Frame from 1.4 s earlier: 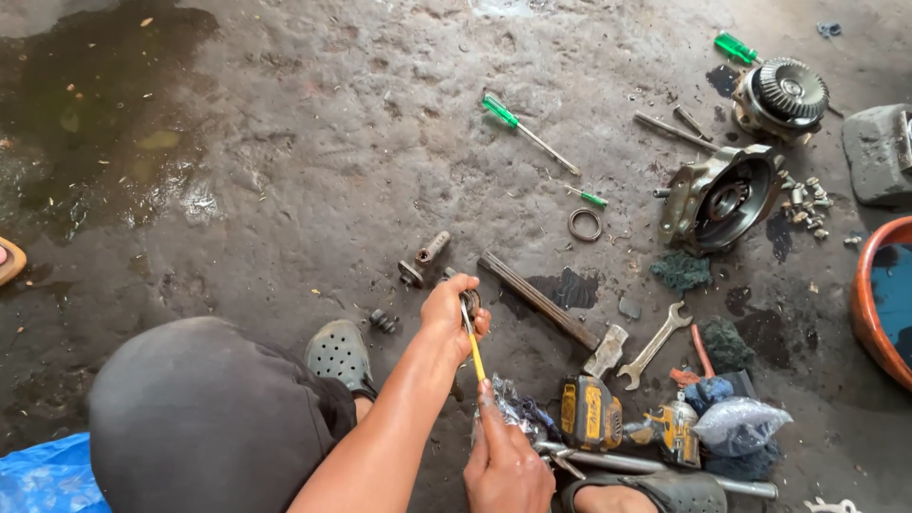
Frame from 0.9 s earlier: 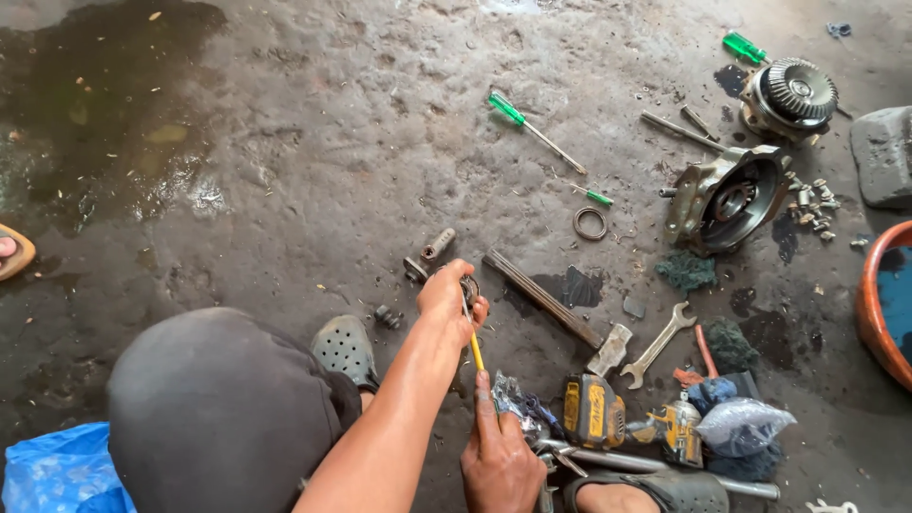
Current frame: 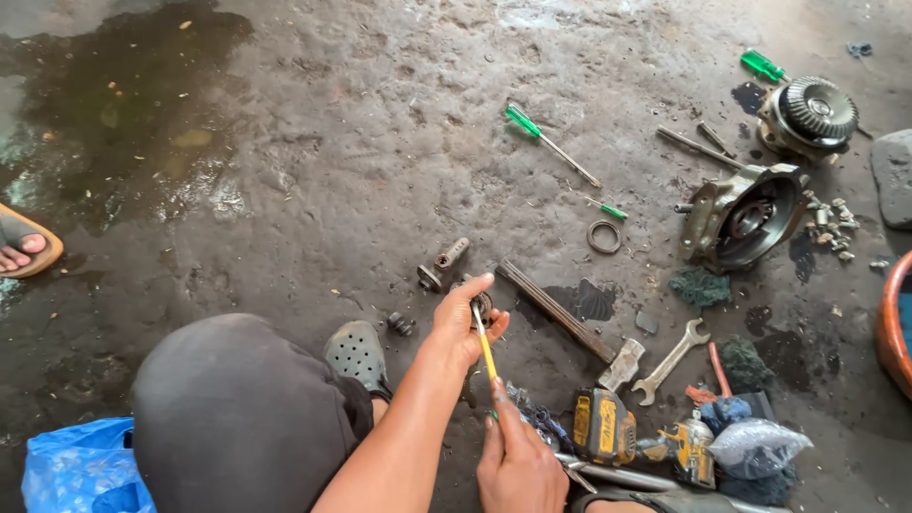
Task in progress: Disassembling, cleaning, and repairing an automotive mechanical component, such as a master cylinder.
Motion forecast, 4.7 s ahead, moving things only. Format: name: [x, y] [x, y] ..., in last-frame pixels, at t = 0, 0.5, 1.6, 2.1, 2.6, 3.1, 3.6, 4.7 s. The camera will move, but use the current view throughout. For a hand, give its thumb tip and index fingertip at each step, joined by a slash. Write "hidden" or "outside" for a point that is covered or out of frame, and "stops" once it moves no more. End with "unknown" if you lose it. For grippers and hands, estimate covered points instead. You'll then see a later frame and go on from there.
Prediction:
yellow-shaft screwdriver with green handle: [492, 370] [506, 364] [527, 363] [541, 356] [529, 349] [493, 354] [502, 352] [497, 316]
metal master cylinder body: [479, 306] [479, 321] [479, 320] [474, 328] [449, 310] [439, 298] [434, 314] [441, 323]
left hand: [487, 276]/[479, 292] [495, 298]/[486, 304] [491, 295]/[485, 304] [495, 308]/[488, 317] [458, 275]/[460, 295] [444, 270]/[450, 278] [449, 289]/[446, 298] [431, 293]/[442, 309]
right hand: [490, 423]/[498, 376] [519, 409]/[518, 374] [539, 401]/[533, 363] [557, 389]/[547, 348] [545, 376]/[551, 346] [508, 388]/[512, 348] [521, 384]/[515, 347] [479, 328]/[482, 333]

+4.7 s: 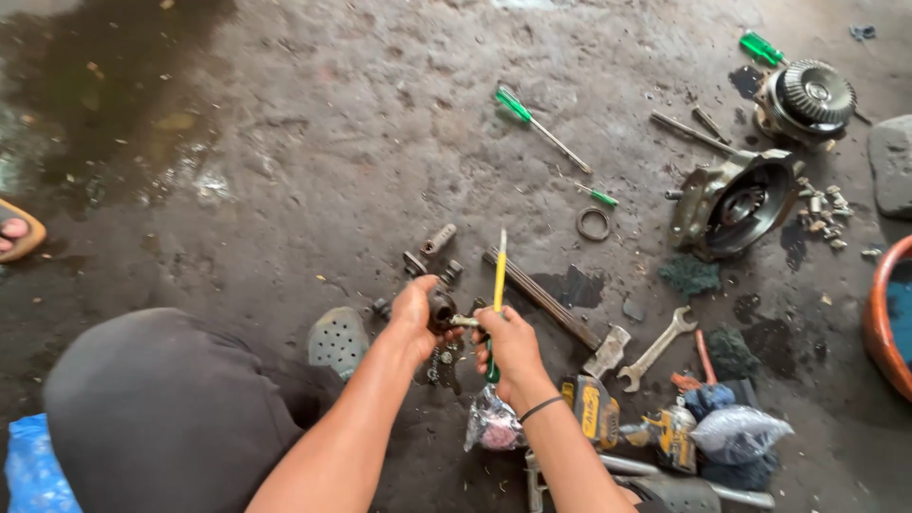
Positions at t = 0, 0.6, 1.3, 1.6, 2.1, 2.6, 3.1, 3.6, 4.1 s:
yellow-shaft screwdriver with green handle: [497, 302] [500, 346] [569, 390] [574, 388] [588, 312] [608, 382] [598, 361] [601, 340] [597, 344]
metal master cylinder body: [440, 308] [436, 308] [443, 295] [454, 287] [474, 306] [506, 332] stops
small metal piston: [465, 322] [558, 383] stops
crinkled clear plastic bag with pink contents: [494, 422] [494, 422] [522, 461] [525, 440] stops
left hand: [430, 277]/[441, 293] [425, 280]/[439, 292] [464, 294]/[462, 293] [481, 320]/[468, 287] [502, 299]/[491, 298] [511, 337]/[518, 331] [512, 335]/[520, 326] [513, 326]/[520, 319] [520, 327]/[521, 320]
right hand: [478, 315]/[482, 319] [486, 372]/[499, 367] [539, 405]/[544, 415] [552, 394]/[556, 406] [600, 341]/[605, 306] [641, 421]/[629, 379] [617, 381]/[610, 349] [618, 349]/[619, 330] [619, 358]/[615, 337]

